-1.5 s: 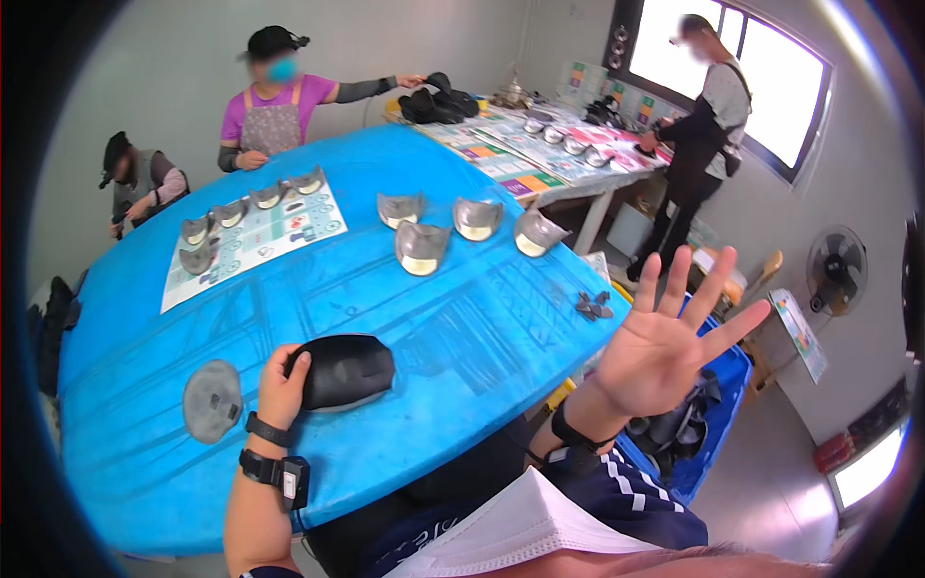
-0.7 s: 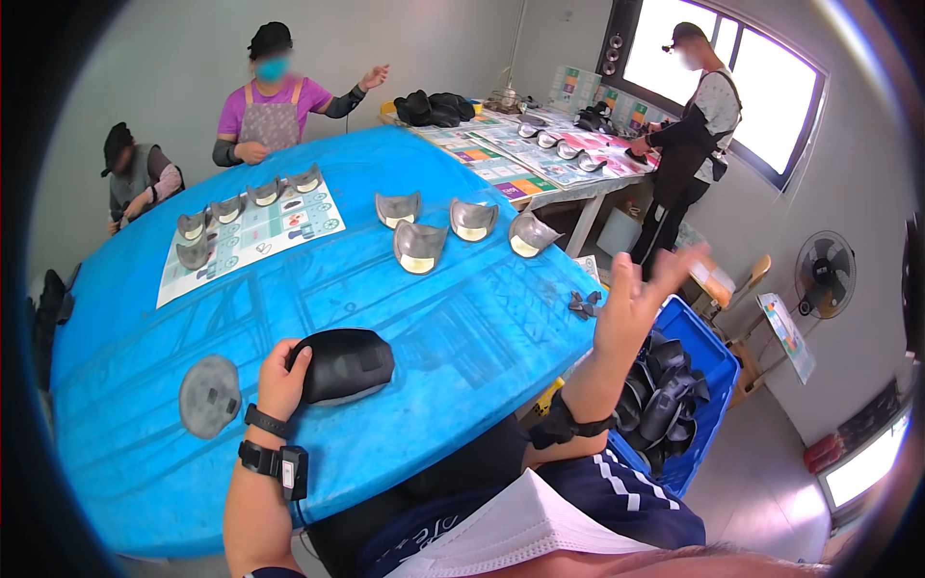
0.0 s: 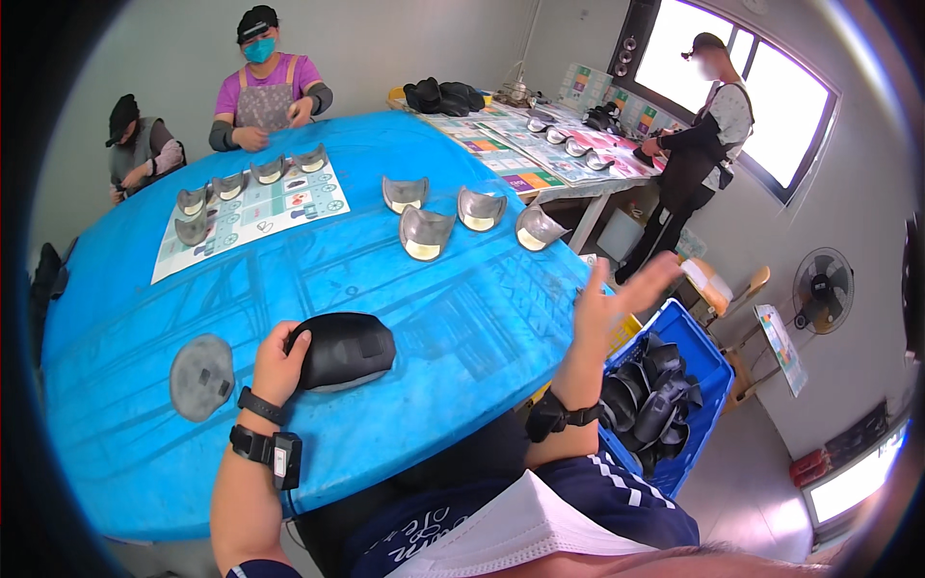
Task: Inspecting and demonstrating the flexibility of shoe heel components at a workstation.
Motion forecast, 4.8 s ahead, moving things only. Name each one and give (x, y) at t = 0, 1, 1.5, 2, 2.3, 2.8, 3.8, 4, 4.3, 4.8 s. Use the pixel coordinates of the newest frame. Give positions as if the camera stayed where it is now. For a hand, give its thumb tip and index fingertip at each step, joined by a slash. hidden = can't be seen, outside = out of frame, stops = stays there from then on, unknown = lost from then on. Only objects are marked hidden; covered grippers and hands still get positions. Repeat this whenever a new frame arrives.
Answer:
black curved shoe component: (341, 351) (338, 355) (341, 351) (339, 352) (344, 350) (360, 345) (338, 344) (336, 353) (333, 359) (329, 360)
left hand: (305, 334)/(306, 334) (303, 334)/(303, 333) (305, 334)/(305, 334) (303, 334)/(302, 329) (309, 333)/(309, 333) (259, 431)/(346, 427) (299, 342)/(264, 304) (309, 358)/(285, 309) (304, 342)/(289, 311) (302, 336)/(297, 329)
right hand: (591, 257)/(653, 248) (543, 493)/(487, 479) (672, 481)/(546, 527) (611, 493)/(550, 530) (644, 313)/(671, 267) (582, 364)/(517, 280) (349, 353)/(325, 286) (352, 375)/(319, 309) (335, 336)/(332, 319) (327, 331)/(325, 318)

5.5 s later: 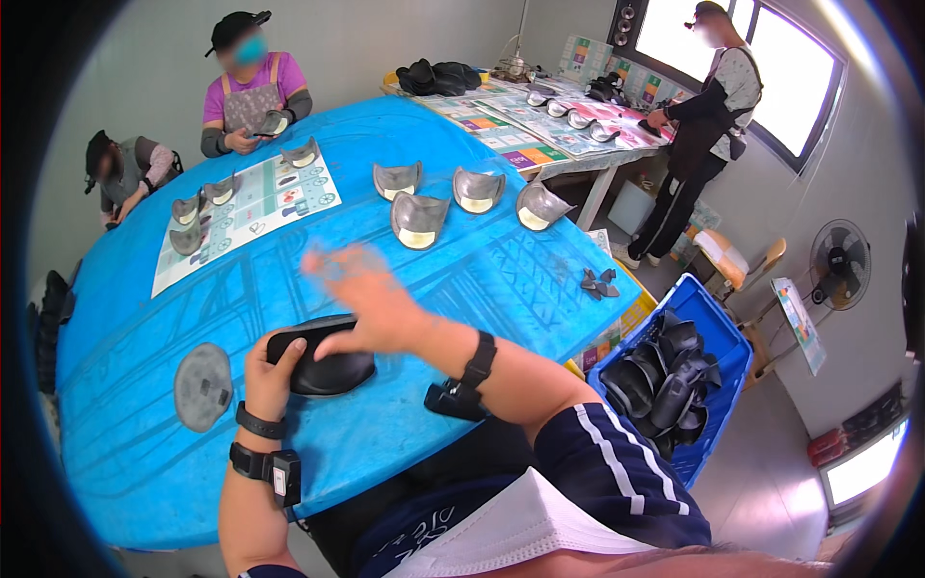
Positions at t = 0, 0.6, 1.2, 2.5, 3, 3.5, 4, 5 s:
black curved shoe component: (322, 357) (323, 349) (324, 346) (324, 348) (329, 345) (326, 344) (315, 358) (313, 374)
right hand: (322, 333)/(305, 269) (738, 200)/(725, 159) (639, 184)/(692, 184) (727, 284)/(741, 177) (549, 281)/(520, 357) (487, 271)/(479, 344) (307, 341)/(286, 312) (302, 347)/(300, 337)

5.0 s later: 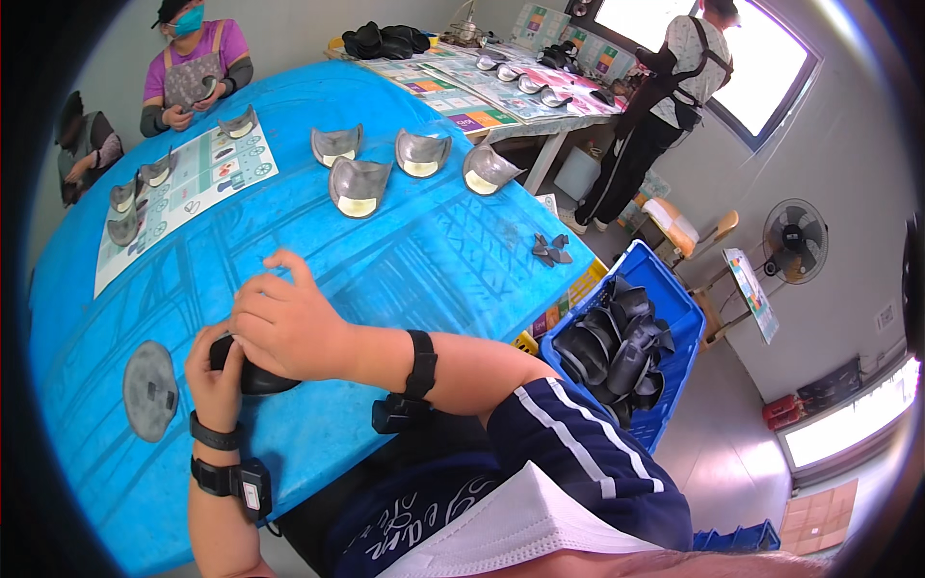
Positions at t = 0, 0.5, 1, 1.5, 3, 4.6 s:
black curved shoe component: (257, 367) (253, 362) (249, 360) (253, 359) (256, 352) (169, 334)
left hand: (238, 342)/(232, 326) (236, 338)/(229, 315) (229, 338)/(227, 313) (232, 340)/(231, 315) (223, 348)/(230, 312) (166, 338)/(148, 315)
right hand: (241, 340)/(237, 330) (245, 334)/(241, 330) (245, 337)/(246, 331) (249, 330)/(236, 327) (249, 339)/(243, 334) (402, 160)/(454, 119)

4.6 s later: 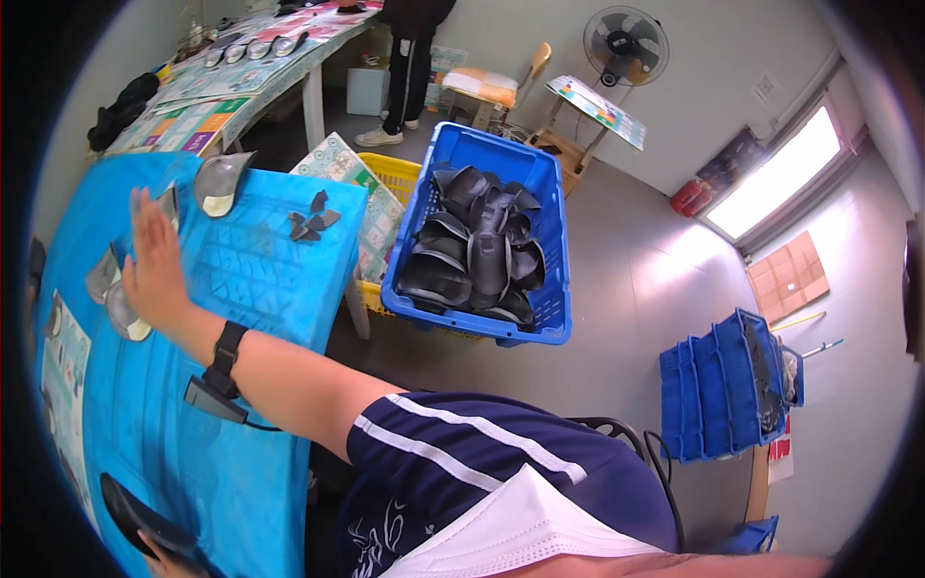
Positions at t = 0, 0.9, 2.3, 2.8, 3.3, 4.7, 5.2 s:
black curved shoe component: (147, 529) (137, 513) (164, 508) (161, 516) (170, 501) (177, 555) (142, 488)
left hand: (149, 534)/(129, 530) (163, 526)/(133, 525) (152, 518)/(147, 514) (158, 539)/(150, 521) (158, 521)/(148, 507) (154, 555)/(148, 530) (144, 523)/(133, 514)
right hand: (136, 259)/(139, 190) (128, 293)/(111, 236) (151, 467)/(151, 460) (220, 164)/(275, 137) (190, 170)/(256, 138) (84, 343)/(85, 424) (120, 472)/(133, 551)

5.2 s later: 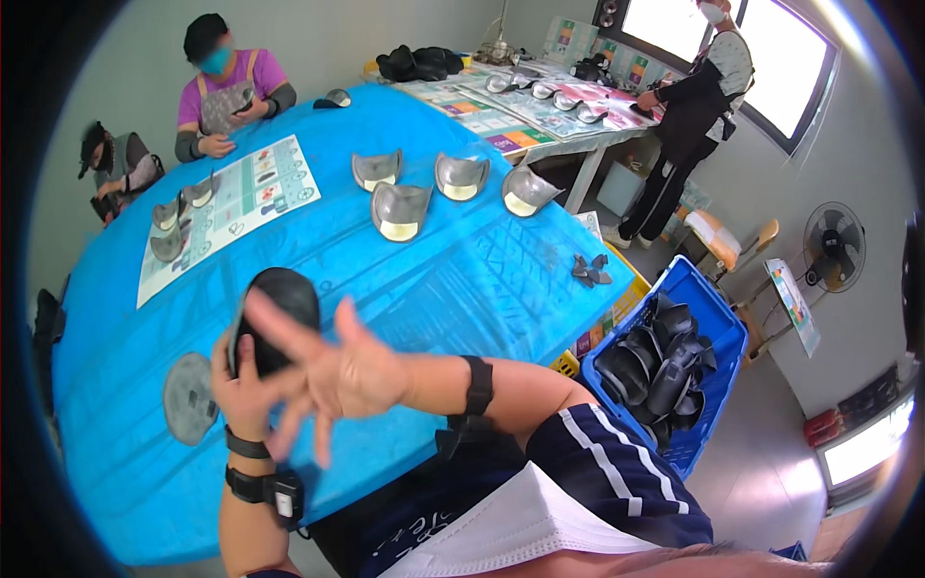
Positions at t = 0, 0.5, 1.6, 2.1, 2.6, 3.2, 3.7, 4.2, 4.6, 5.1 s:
black curved shoe component: (277, 321) (308, 362) (285, 356) (267, 352) (264, 359) (260, 368) (296, 335) (272, 342) (288, 353) (305, 349)
left hand: (244, 339)/(239, 324) (273, 354)/(265, 332) (232, 351)/(233, 340) (222, 335)/(220, 323) unknown
right hand: (342, 292)/(236, 342) (315, 306)/(306, 297) (283, 319)/(282, 299) (258, 327)/(265, 305) unknown

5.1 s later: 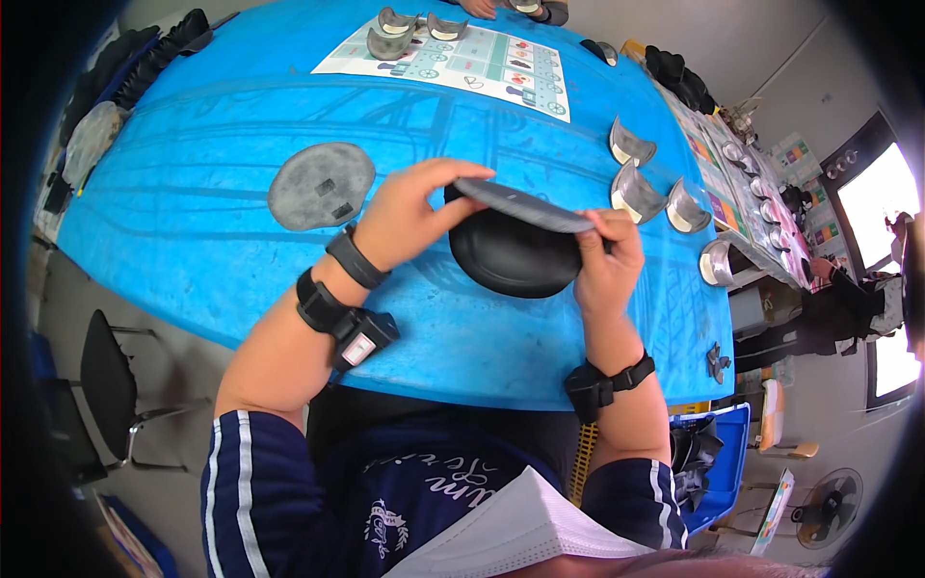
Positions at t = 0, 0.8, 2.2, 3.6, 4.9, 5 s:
black curved shoe component: (517, 238) (514, 198) hidden hidden hidden hidden
flat grey oval pad with black underside: (321, 185) (321, 185) (321, 185) (473, 241) (536, 199) (547, 215)
left hand: (468, 205)/(490, 173) (474, 182)/(479, 169) (401, 155)/(412, 133) (445, 290)/(474, 260) (472, 193)/(450, 126) (482, 221)/(482, 158)
right hand: (572, 226)/(583, 220) (559, 202)/(553, 184) (721, 437)/(723, 435) (532, 222)/(528, 204) (565, 204)/(561, 192) (578, 207)/(572, 191)

